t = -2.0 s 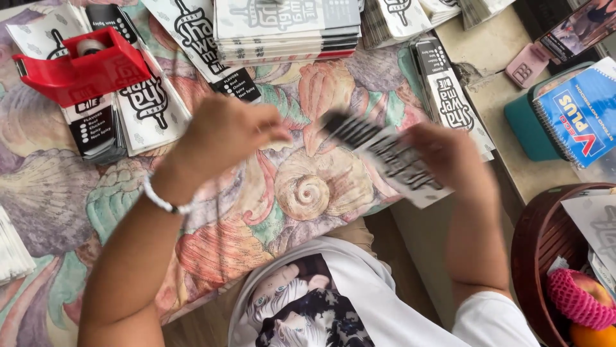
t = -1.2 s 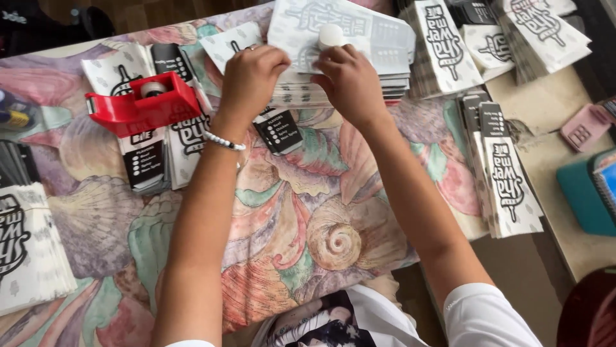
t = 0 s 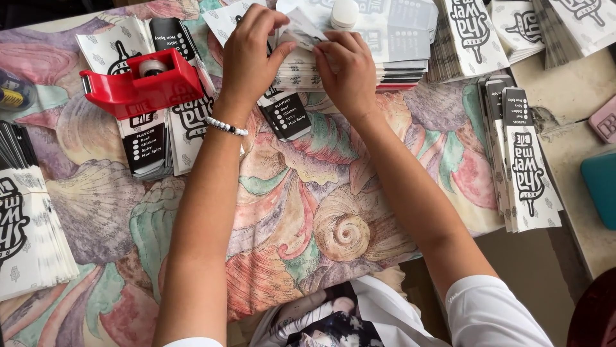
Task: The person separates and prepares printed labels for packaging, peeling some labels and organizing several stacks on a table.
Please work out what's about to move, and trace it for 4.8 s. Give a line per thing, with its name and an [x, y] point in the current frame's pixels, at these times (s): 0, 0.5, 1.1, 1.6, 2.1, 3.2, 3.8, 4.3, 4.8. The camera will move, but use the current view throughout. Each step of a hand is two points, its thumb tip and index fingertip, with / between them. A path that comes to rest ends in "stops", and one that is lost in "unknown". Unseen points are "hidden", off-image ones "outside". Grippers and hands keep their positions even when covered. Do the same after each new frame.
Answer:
printed shawarma wrapper sheet: [354, 27] [356, 29] [353, 31] [354, 32] [354, 32] [354, 62] [374, 120] [371, 175] [330, 151]
small white bottle: [345, 13] [345, 13] [345, 13] [345, 13] [343, 23] [330, 27] stops
left hand: [295, 42]/[284, 25] [295, 45]/[286, 26] [294, 33]/[288, 16] [280, 38]/[274, 12] [290, 24]/[282, 19] [300, 110]/[303, 113] [287, 199]/[268, 152] [288, 249]/[325, 200] [262, 190]/[257, 174]
right hand: [316, 49]/[316, 47] [318, 45]/[321, 47] [316, 49]/[319, 49] [316, 48]/[317, 48] [335, 32]/[347, 30] [450, 50]/[395, 48] [412, 157]/[420, 124] [405, 189]/[393, 158] [394, 170]/[402, 157]

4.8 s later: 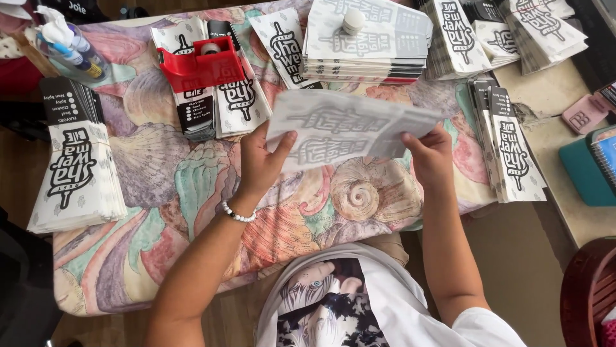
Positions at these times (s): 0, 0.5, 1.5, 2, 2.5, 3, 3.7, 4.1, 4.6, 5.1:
printed shawarma wrapper sheet: [348, 127] [353, 128] [357, 136] [354, 137] [355, 129] [357, 134] [351, 126] [348, 126] [379, 188] [359, 197]
left hand: [299, 135]/[295, 124] [314, 150]/[314, 147] [320, 155]/[321, 146] [323, 156]/[318, 148] [316, 146]/[318, 147] [317, 146]/[318, 142] [314, 147]/[317, 138] [314, 148]/[317, 139] [297, 178]/[293, 141] [314, 154]/[317, 148]
right hand: [404, 135]/[410, 125] [407, 129]/[412, 126] [402, 135]/[414, 117] [398, 139]/[410, 123] [401, 136]/[416, 112] [395, 140]/[408, 121] [385, 107]/[397, 85] [382, 103]/[383, 101] [380, 136]/[375, 136] [354, 152]/[350, 149]

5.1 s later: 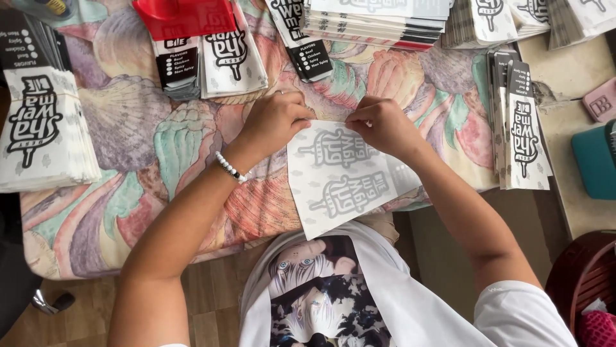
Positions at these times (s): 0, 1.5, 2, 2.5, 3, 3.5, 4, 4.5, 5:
left hand: [307, 124]/[310, 118] [298, 119]/[302, 124] [299, 120]/[300, 130] [281, 121]/[282, 126] [311, 146]/[320, 126] [315, 149]/[318, 127] [313, 147]/[320, 125] [314, 143]/[334, 127] [316, 140]/[338, 129]
right hand: [351, 125]/[346, 121] [353, 129]/[335, 122] [347, 134]/[333, 129] [346, 133]/[326, 128] [344, 134]/[334, 133] [389, 127]/[385, 128] [399, 136]/[385, 130] [399, 136]/[376, 129] [396, 136]/[376, 128]

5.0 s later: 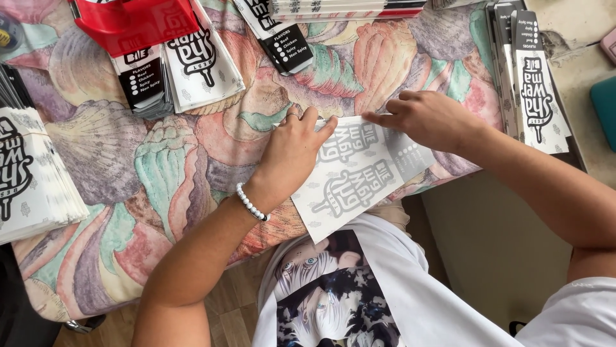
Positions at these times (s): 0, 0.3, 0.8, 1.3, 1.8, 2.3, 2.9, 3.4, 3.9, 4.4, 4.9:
printed shawarma wrapper sheet: [350, 170] [351, 167] [348, 171] [343, 166] [345, 170] [347, 171] [346, 168] [345, 168] [346, 168] [396, 101] [375, 103]
left hand: [307, 139]/[329, 124] [307, 138]/[330, 123] [314, 142]/[327, 121] [299, 132]/[311, 125] [297, 132]/[306, 128] [297, 135]/[306, 125] [292, 134]/[307, 127] [295, 140]/[306, 132] [340, 142]/[340, 118] [332, 121]/[326, 112] [318, 126]/[318, 122]
right hand: [393, 120]/[371, 115] [410, 124]/[407, 120] [361, 139]/[356, 132] [402, 130]/[391, 123] [364, 134]/[355, 129] [349, 140]/[338, 138] [404, 128]/[399, 120] [397, 127]/[395, 118] [406, 123]/[401, 112] [426, 144]/[451, 76] [391, 112]/[393, 109]

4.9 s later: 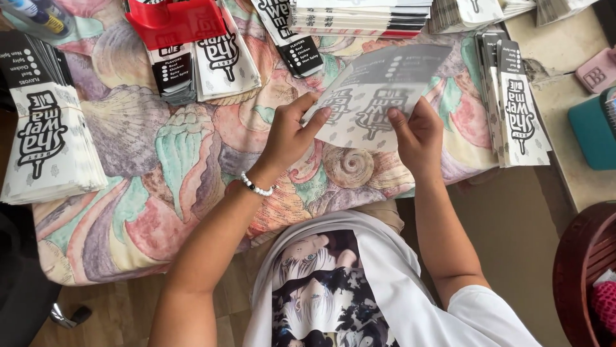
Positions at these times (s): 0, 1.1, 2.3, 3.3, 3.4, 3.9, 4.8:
printed shawarma wrapper sheet: [377, 99] [358, 112] [360, 133] stops
left hand: [326, 115]/[326, 113] [291, 108]/[297, 107] [299, 155]/[302, 159] [309, 155]/[310, 161] [311, 155]/[313, 159] [308, 155]/[315, 149] [299, 156]/[315, 157]
right hand: [390, 109]/[392, 107] [345, 146]/[343, 140] [346, 154]/[341, 155] [370, 155]/[364, 153] [372, 157]/[367, 155] [367, 156]/[362, 153] [383, 155]/[373, 154]

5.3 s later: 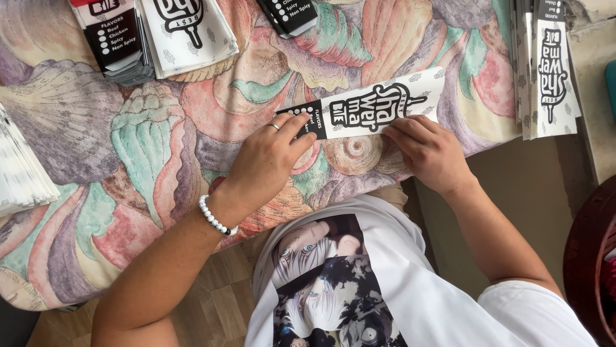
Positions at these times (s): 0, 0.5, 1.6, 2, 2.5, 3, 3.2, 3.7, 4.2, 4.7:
left hand: [294, 138]/[314, 137] [298, 143]/[310, 135] [295, 142]/[309, 131] [298, 145]/[308, 132] [303, 147]/[310, 134] [303, 152]/[328, 135] [302, 147]/[324, 137] [294, 138]/[304, 129] [287, 151]/[300, 131] [294, 144]/[304, 125]
right hand: [398, 135]/[390, 131] [403, 136]/[397, 131] [410, 134]/[406, 131] [368, 120]/[358, 115] [366, 92]/[357, 92] [407, 96]/[409, 78] [381, 135]/[375, 131] [424, 129]/[415, 130] [419, 128]/[414, 130] [394, 135]/[388, 134]

